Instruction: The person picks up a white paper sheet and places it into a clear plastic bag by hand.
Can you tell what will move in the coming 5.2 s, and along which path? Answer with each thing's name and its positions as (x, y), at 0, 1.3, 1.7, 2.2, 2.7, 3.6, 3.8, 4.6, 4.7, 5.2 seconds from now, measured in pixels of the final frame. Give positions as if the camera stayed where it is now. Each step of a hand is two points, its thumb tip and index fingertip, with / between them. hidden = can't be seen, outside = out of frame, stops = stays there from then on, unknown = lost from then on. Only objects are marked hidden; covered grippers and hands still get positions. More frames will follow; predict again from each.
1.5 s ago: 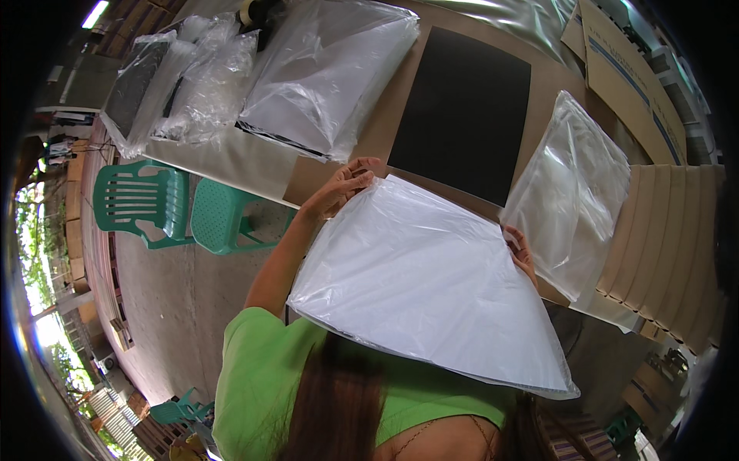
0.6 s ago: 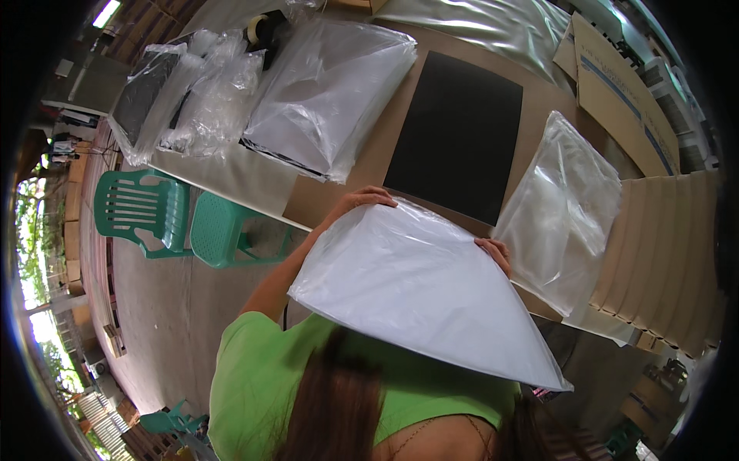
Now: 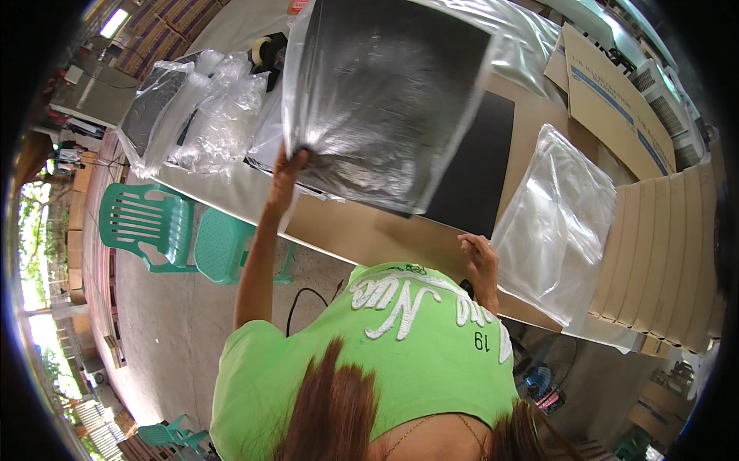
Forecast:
black-and-white board in clear bag: (381, 98) (329, 113) stops
clear plastic bag: (554, 221) (554, 221) (554, 221) (554, 221) (555, 229) (532, 230) (514, 221) (456, 183) (456, 189) (474, 209)
clear plastic bag: hidden hidden hidden hidden hidden hidden hidden (584, 228) (580, 228) (608, 236)
left hand: (303, 153)/(302, 137) (336, 110)/(335, 94) (412, 140)/(415, 123) (412, 168)/(417, 153) (446, 186)/(454, 172) (493, 234)/(494, 236) (485, 216)/(488, 222) (386, 136)/(392, 139) (393, 142)/(397, 146) (448, 174)/(447, 178)
right hand: (467, 246)/(465, 239) (563, 242)/(564, 236) (521, 240)/(528, 241) (520, 246)/(523, 247) (518, 238)/(521, 238) (557, 221)/(555, 218) (564, 217)/(560, 215) (645, 240)/(648, 242) (633, 226)/(640, 227) (538, 201)/(539, 190)

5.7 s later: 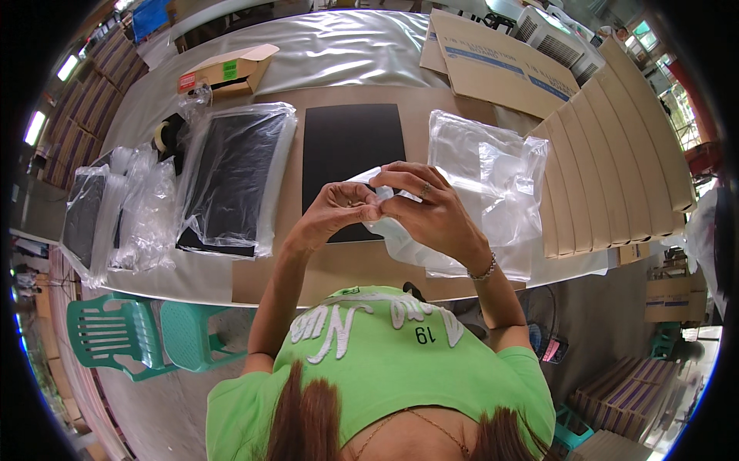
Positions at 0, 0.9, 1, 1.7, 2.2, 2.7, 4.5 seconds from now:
clear plastic bag: (398, 230) (399, 236) (398, 234) (411, 201) (400, 215) (404, 211) (359, 249)
left hand: (372, 211)/(374, 208) (374, 200)/(384, 204) (374, 198)/(383, 204) (324, 172)/(324, 174) (372, 176)/(383, 176) (314, 171)/(333, 189) (290, 260)/(300, 230)
right hand: (385, 218)/(382, 209) (402, 209)/(398, 196) (400, 207)/(396, 194) (466, 162)/(457, 167) (439, 190)/(426, 201) (492, 197)/(470, 181) (422, 246)/(419, 236)

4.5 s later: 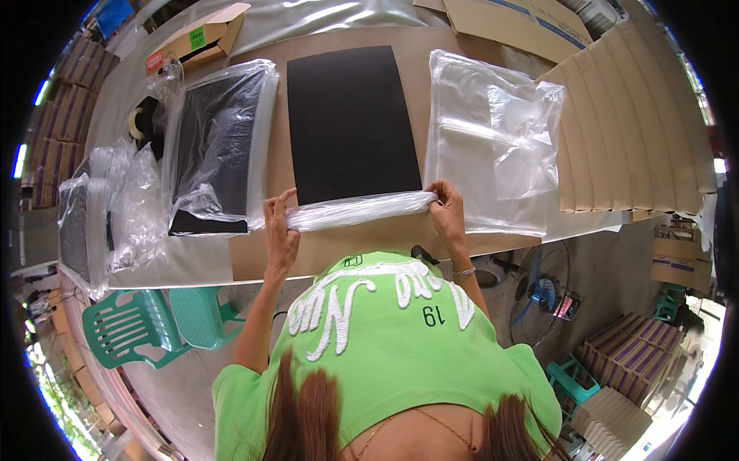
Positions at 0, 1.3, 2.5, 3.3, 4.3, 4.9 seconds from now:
black sheet with white back: (352, 123) (345, 134) (372, 295) (333, 306) (425, 304) (378, 321)
clear plastic bag: (361, 210) (362, 219) (360, 374) (365, 292) (390, 295) (390, 319)
left hand: (288, 228)/(295, 195) (296, 243)/(299, 204) (189, 402)/(166, 364) (191, 316)/(203, 241) (251, 274)/(249, 207) (304, 258)/(301, 228)
right hand: (431, 200)/(427, 189) (435, 204)/(425, 177) (581, 288)/(595, 260) (554, 242)/(550, 236) (489, 237)/(483, 210) (442, 234)/(435, 216)

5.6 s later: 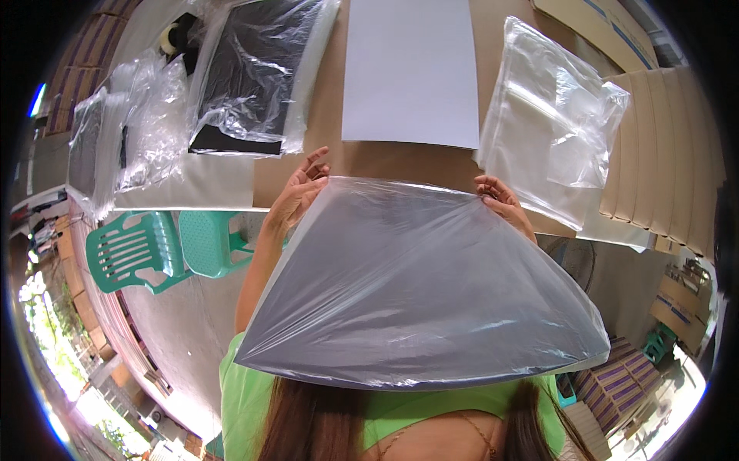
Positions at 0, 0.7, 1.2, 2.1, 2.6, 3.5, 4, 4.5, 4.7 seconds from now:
black sheet with white back: (416, 282) (438, 177) (421, 100) (402, 116) (395, 108) (376, 84) (220, 59) (268, 54) (255, 59)
clear plastic bag: (416, 282) (438, 177) (421, 100) (402, 116) (395, 108) (376, 84) (220, 59) (268, 54) (255, 59)
left hand: (327, 182)/(326, 152) (337, 181)/(338, 155) (341, 190)/(343, 165) (347, 181)/(334, 176) (345, 188)/(338, 188) (327, 144)/(316, 129) (182, 95)/(185, 87) (208, 79)/(207, 74) (192, 92)/(192, 83)
right hand: (483, 200)/(479, 180) (483, 194)/(482, 180) (480, 198)/(476, 192) (481, 187)/(485, 175) (469, 188)/(471, 175) (481, 164)/(479, 154) (503, 161)/(500, 150) (515, 173)/(513, 167) (538, 149)/(541, 144)

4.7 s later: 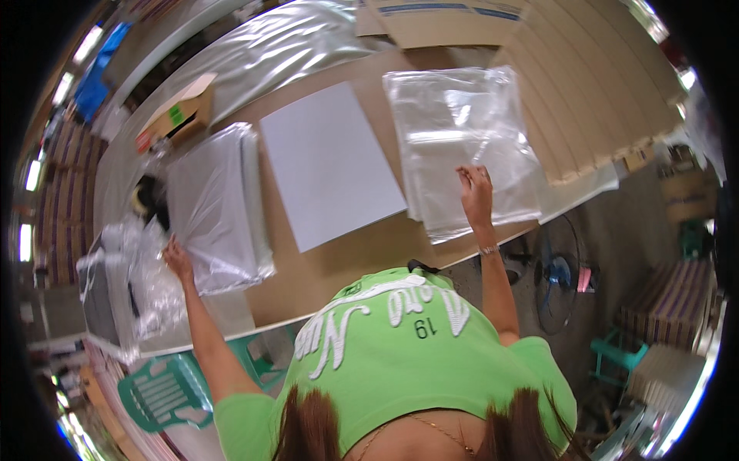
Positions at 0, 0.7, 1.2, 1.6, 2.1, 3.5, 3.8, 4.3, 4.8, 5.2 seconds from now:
clear plastic bag: (491, 127) (495, 138) (446, 200) (427, 193) (447, 205) (393, 233) (394, 235) (392, 235) (401, 241) (397, 226)
left hand: (178, 239)/(175, 231) (316, 163)/(314, 143) (391, 246)/(395, 220) (298, 188)/(356, 188) (377, 201)/(385, 205) (361, 220)/(366, 220) (368, 220)/(373, 219) (346, 215)/(359, 211) (352, 205)/(365, 210) (334, 192)/(318, 176)
right hand: (464, 176)/(464, 170) (473, 152)/(478, 147) (492, 128)/(486, 117) (523, 154)/(519, 148) (535, 178)/(532, 178) (436, 187)/(432, 183) (374, 224)/(369, 214) (385, 205)/(385, 189) (383, 198)/(382, 195) (404, 173)/(402, 173)

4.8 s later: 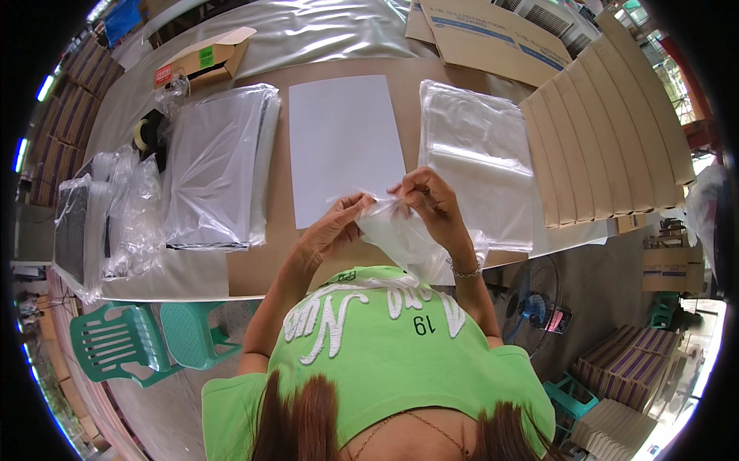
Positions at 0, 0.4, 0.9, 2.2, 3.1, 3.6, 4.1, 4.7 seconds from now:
clear plastic bag: (413, 240) (410, 225) (395, 223) (393, 211) (356, 236) (354, 219) (364, 223) (336, 276)
white sheet: (345, 148) (345, 148) (345, 148) (345, 148) (345, 148) (347, 152) (364, 184) (343, 247)
left hand: (367, 194)/(377, 203) (356, 177)/(341, 157) (331, 175)/(343, 180) (286, 217)/(322, 213) (293, 248)/(288, 212) (275, 236)/(279, 204) (203, 225)/(202, 198) (191, 290)/(198, 234)
right hand: (403, 195)/(402, 191) (426, 176)/(424, 176) (451, 228)/(429, 218) (503, 185)/(478, 176) (418, 222)/(421, 190) (431, 213)/(420, 185) (545, 210)/(551, 166) (548, 232)/(549, 215)

